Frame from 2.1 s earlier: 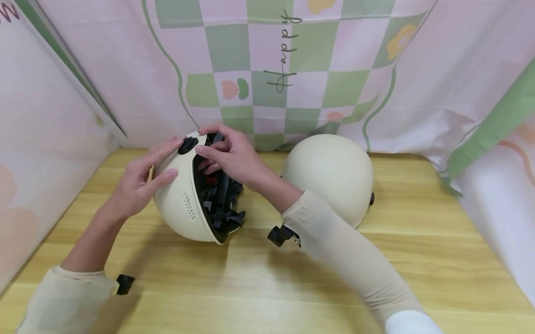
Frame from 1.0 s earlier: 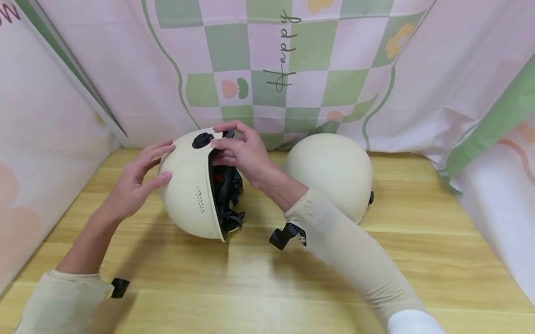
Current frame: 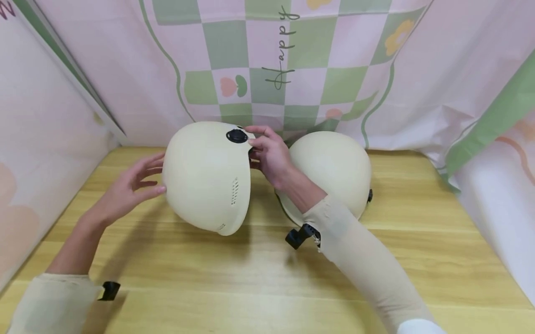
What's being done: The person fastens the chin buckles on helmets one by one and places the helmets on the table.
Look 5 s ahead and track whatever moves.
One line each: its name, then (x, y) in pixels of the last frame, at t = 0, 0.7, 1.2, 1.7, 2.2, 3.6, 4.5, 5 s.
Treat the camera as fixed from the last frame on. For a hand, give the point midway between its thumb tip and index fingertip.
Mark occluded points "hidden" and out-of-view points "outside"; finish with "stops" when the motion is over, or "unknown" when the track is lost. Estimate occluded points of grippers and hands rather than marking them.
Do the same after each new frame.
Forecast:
right hand: (259, 136) (260, 150) (263, 150) (251, 156) (251, 158) (251, 165) stops

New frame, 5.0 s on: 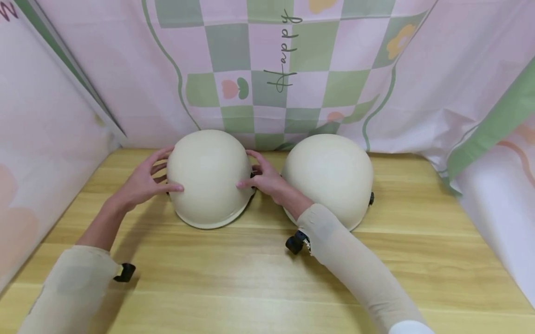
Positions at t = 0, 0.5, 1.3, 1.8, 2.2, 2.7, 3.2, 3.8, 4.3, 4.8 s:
left hand: (189, 167) (190, 166) (238, 161) (263, 167) (274, 172) (290, 176) (301, 178) (303, 180) (301, 178) (303, 174)
right hand: (252, 166) (253, 167) (271, 163) (307, 158) (345, 155) (366, 164) (375, 173) (377, 182) stops

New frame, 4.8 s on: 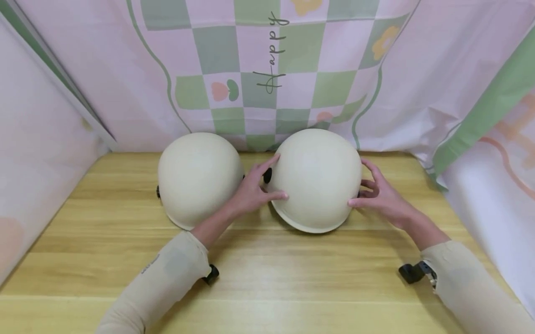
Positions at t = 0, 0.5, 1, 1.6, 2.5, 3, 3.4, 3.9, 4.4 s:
cream helmet: (315, 180) (314, 175) (315, 171) (321, 167) (320, 167) (321, 167) (322, 166) (324, 167) (338, 166)
left hand: (294, 174) (296, 171) (296, 164) (299, 152) (296, 148) (298, 147) (299, 148) (297, 148) (286, 151)
right hand: (365, 178) (363, 178) (364, 176) (366, 168) (366, 164) (354, 153) (344, 147) (344, 145) (363, 142)

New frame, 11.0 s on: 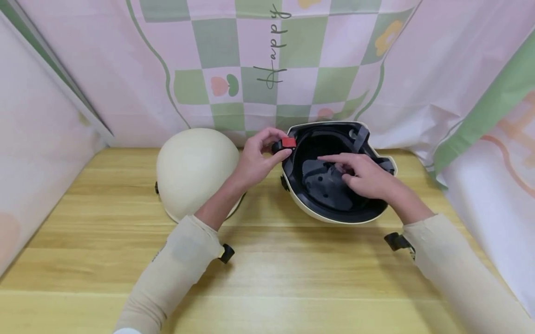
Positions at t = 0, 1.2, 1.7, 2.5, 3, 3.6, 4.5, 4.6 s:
left hand: (301, 144) (302, 151) (304, 156) (311, 155) (320, 151) (324, 157) stops
right hand: (341, 165) (338, 174) (342, 164) (340, 159) (347, 150) (344, 153) (337, 159) (335, 159)

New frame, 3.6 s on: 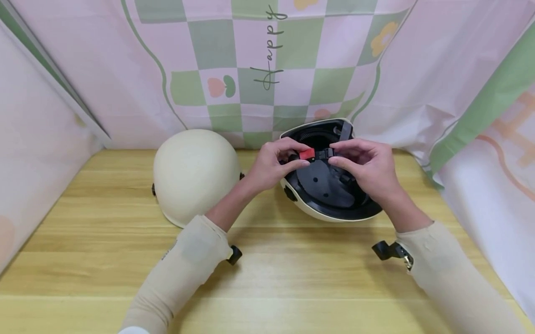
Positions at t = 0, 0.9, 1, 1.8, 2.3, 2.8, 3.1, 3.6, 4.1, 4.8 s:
cream helmet: (332, 171) (332, 171) (332, 171) (333, 171) (332, 171) (333, 173) (332, 173) (331, 178) (333, 182) (333, 182)
left hand: (321, 158) (319, 160) (319, 161) (321, 163) (318, 163) (304, 153) (298, 147) (291, 146) (294, 151) (293, 152)
right hand: (341, 153) (334, 159) (332, 159) (331, 161) (331, 163) (368, 150) (395, 147) (392, 149) (395, 155) (395, 159)

